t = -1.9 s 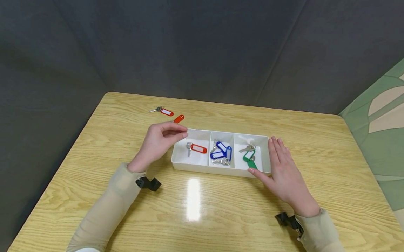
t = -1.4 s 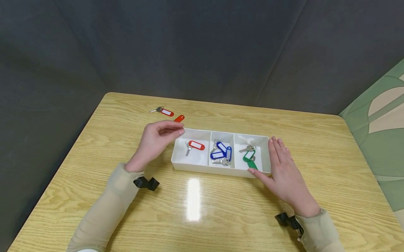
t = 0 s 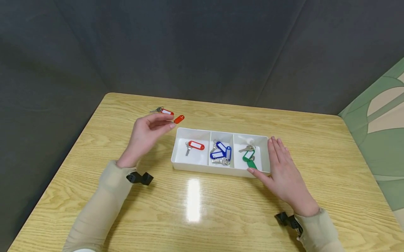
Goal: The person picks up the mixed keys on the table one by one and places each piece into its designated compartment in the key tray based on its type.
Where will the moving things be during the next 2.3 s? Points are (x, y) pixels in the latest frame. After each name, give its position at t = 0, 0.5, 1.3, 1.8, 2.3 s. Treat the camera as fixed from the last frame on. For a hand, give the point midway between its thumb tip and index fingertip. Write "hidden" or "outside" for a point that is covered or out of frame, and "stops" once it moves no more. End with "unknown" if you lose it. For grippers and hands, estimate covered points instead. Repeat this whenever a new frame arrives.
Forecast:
left hand: (178, 122) (176, 120) (174, 117) (172, 113) (171, 110)

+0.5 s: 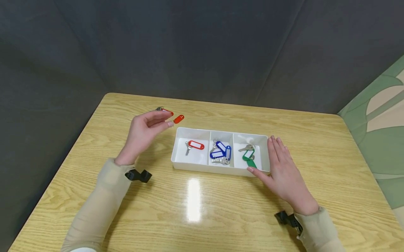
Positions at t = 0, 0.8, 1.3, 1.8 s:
left hand: (175, 119) (173, 117) (172, 113) (170, 110)

